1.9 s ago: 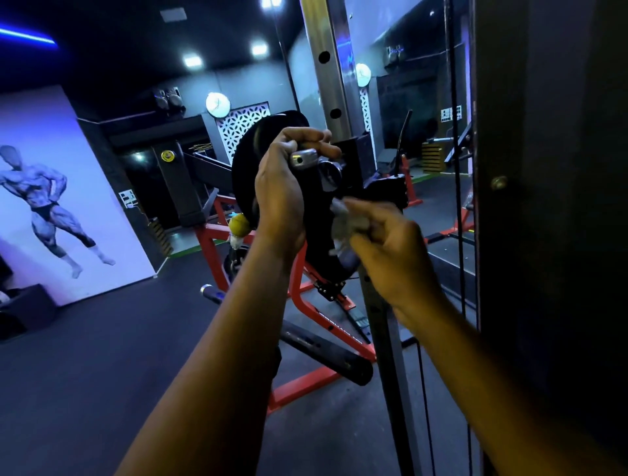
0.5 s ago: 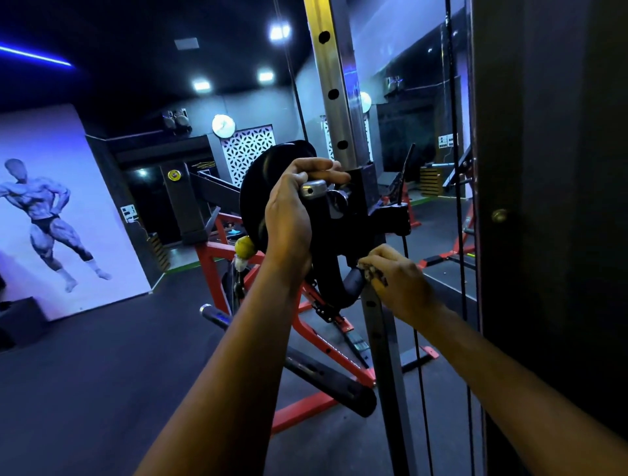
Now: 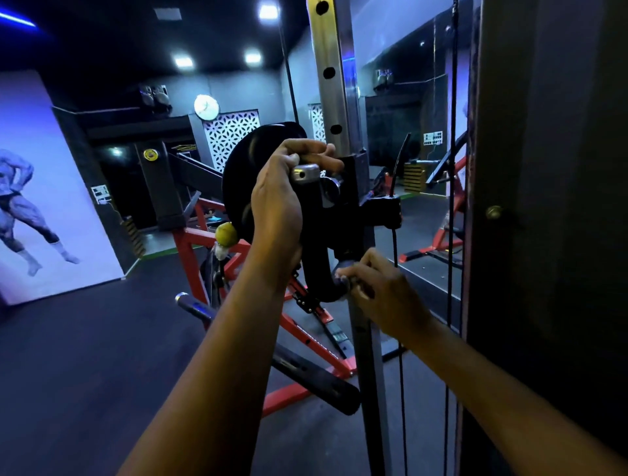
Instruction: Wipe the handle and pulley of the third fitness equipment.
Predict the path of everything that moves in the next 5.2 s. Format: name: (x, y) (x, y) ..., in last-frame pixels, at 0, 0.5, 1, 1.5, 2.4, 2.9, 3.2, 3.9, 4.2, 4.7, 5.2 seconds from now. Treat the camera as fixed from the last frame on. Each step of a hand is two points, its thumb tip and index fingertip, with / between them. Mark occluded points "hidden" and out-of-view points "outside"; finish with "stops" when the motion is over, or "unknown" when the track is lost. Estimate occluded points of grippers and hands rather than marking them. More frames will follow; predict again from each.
small crumpled white wipe: (343, 278) (352, 266) (345, 250) (334, 226) (290, 220) (282, 201) (312, 244) (307, 224) (291, 211) (292, 164) (295, 222)
left hand: (293, 164)/(323, 156) (267, 214)/(286, 194) (319, 290)/(323, 276) (311, 289)/(309, 252) (339, 301)/(332, 269) (340, 299)/(338, 274) (337, 301)/(323, 263) (337, 302)/(338, 275) (338, 301)/(326, 277) (340, 302)/(338, 278) (335, 303)/(342, 276)
right hand: (346, 286)/(342, 276) (350, 265)/(338, 268) (346, 260)/(352, 261) (344, 229)/(331, 208) (289, 244)/(288, 234) (281, 213)/(285, 203) (315, 272)/(306, 264) (296, 250)/(289, 240) (310, 223)/(279, 216) (288, 200)/(274, 185) (294, 265)/(288, 264)

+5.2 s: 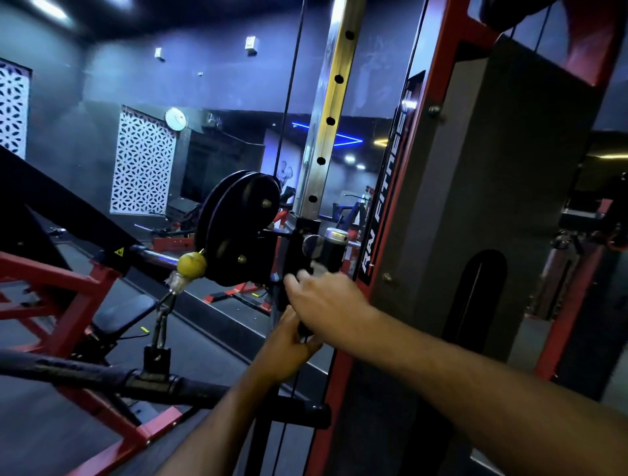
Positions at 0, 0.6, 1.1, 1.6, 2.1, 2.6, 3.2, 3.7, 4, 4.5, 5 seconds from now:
small crumpled white wipe: (316, 269) (307, 278) (356, 243) (315, 306) hidden hidden hidden (339, 333) (291, 286) (280, 304) (278, 307)
left hand: (327, 335)/(327, 314) (316, 334)/(320, 333) (283, 332)/(302, 293) (317, 227)/(339, 226) (342, 225)/(348, 238) (338, 222)/(350, 236) (329, 220)/(348, 230) (263, 297)/(275, 280) (267, 324)/(269, 303) (248, 317)/(251, 303) (252, 315)/(263, 305)
right hand: (309, 304)/(303, 303) (289, 306)/(297, 308) (334, 261)/(317, 245) (312, 314)/(302, 300) (305, 302)/(294, 297) (313, 309)/(296, 307) (302, 294)/(294, 298) (343, 328)/(337, 316) (291, 304)/(286, 287) (281, 299)/(287, 295) (290, 294)/(288, 294)

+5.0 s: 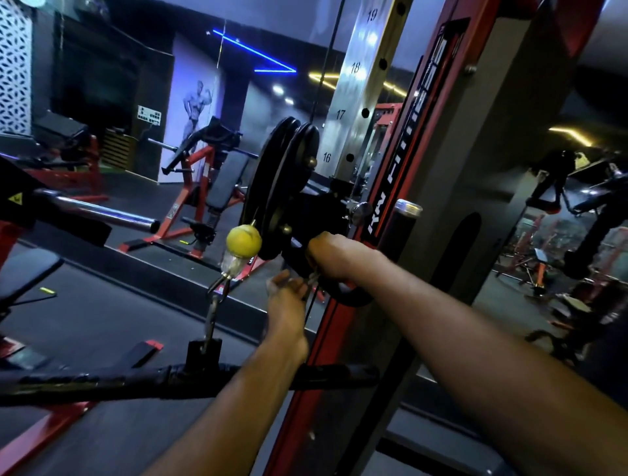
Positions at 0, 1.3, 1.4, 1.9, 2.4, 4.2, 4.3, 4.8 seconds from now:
small crumpled white wipe: (314, 278) (312, 266) (319, 276) (365, 334) (332, 268) hidden hidden (350, 311)
left hand: (286, 288)/(291, 275) (290, 286)/(299, 275) (297, 282)/(302, 272) (301, 269)/(305, 255) (304, 256)/(318, 242) (405, 192)/(404, 209) stops
right hand: (328, 264)/(322, 263) (328, 265)/(320, 263) (328, 262)/(319, 259) (370, 325)/(369, 326) (343, 270)/(329, 267) (349, 286)/(342, 271) (338, 289)/(333, 269) (340, 284)/(354, 281)

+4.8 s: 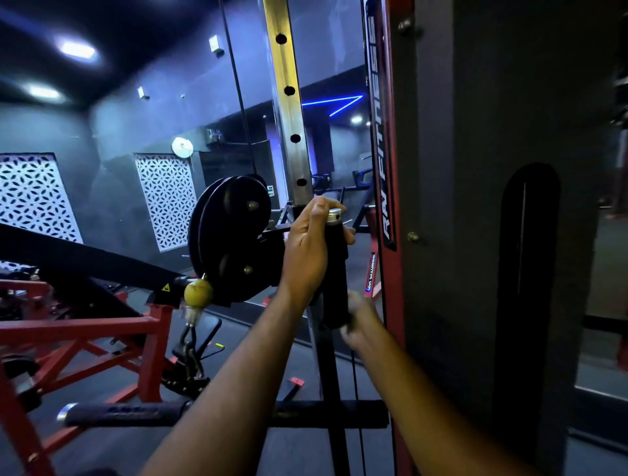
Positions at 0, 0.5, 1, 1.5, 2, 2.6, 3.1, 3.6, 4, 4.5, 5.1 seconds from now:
small crumpled white wipe: (347, 332) (352, 328) (357, 324) hidden hidden (325, 290) (321, 297) (326, 303) (329, 300) (328, 296) (327, 292)
left hand: (319, 201)/(341, 216) (323, 198)/(345, 213) (321, 198)/(346, 207) (316, 195)/(344, 206) (312, 199)/(339, 206) (319, 218)/(327, 203) (321, 223)/(322, 202) (320, 252)/(321, 232) (342, 288)/(318, 277) (333, 292)/(314, 280) (344, 293)/(314, 278)
right hand: (337, 305)/(338, 300) (342, 297)/(324, 294) (380, 297)/(354, 307) (331, 278)/(318, 282) (348, 306)/(328, 301) (338, 305)/(324, 291) (335, 306)/(323, 293) (338, 321)/(326, 300) (331, 328)/(328, 294) (328, 314)/(316, 295) (343, 319)/(331, 295)

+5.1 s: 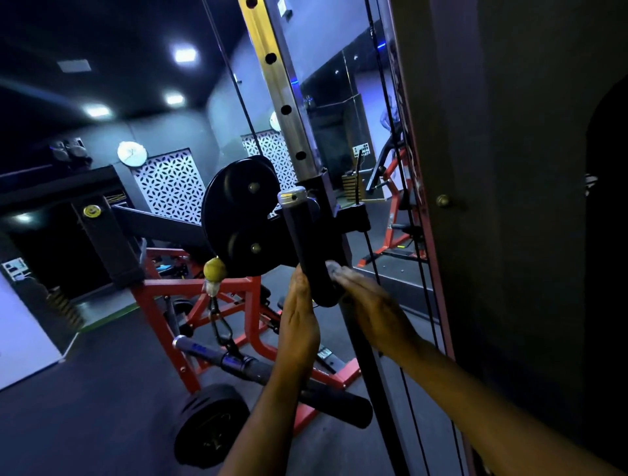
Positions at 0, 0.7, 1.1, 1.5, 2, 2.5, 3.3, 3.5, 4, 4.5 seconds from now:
small crumpled white wipe: (334, 268) (292, 186) (320, 264) (298, 236) (315, 350) (319, 419) outside (298, 468) outside hidden
black straight bar cable attachment: (240, 365) (240, 365) (240, 365) (240, 365) (240, 365) (237, 369) (244, 378) (238, 377) (237, 375) (243, 366)
left hand: (309, 276)/(309, 256) (266, 216)/(293, 198) (270, 255)/(296, 234) (251, 270)/(276, 247) (283, 399)/(305, 348) (305, 414)/(297, 395) (311, 459)/(294, 437) (304, 452)/(288, 433) (280, 448)/(284, 427) (278, 463)/(264, 441)
right hand: (351, 296)/(338, 272) (310, 202)/(298, 178) (330, 288)/(322, 257) (298, 276)/(291, 261) (327, 362)/(302, 353) (312, 454)/(311, 433) (314, 468)/outside outside/(295, 466) (283, 471)/outside outside/(272, 457)

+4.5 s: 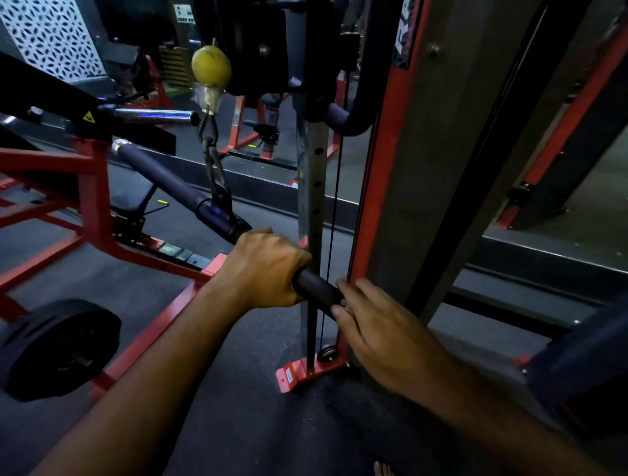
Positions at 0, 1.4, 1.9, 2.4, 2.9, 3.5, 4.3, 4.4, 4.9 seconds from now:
small crumpled white wipe: hidden (329, 329) (324, 285) (321, 343) (284, 323) (297, 363) (332, 313) (376, 343) (321, 282)
black straight bar cable attachment: (223, 220) (219, 213) (233, 213) (251, 224) (237, 221) stops
left hand: (314, 285)/(297, 272) (260, 312)/(273, 294) (330, 296)/(308, 277) (335, 343)/(328, 319) (270, 374)/(292, 357) (287, 368)/(329, 345) (322, 367)/(343, 338) (329, 371)/(353, 348) (326, 370)/(326, 333)
right hand: (330, 303)/(328, 272) (321, 342)/(312, 320) (345, 293)/(318, 277) (330, 351)/(304, 334) (302, 340)/(277, 333) (316, 364)/(299, 365) (333, 317)/(298, 287) (378, 356)/(343, 336) (318, 289)/(295, 266)

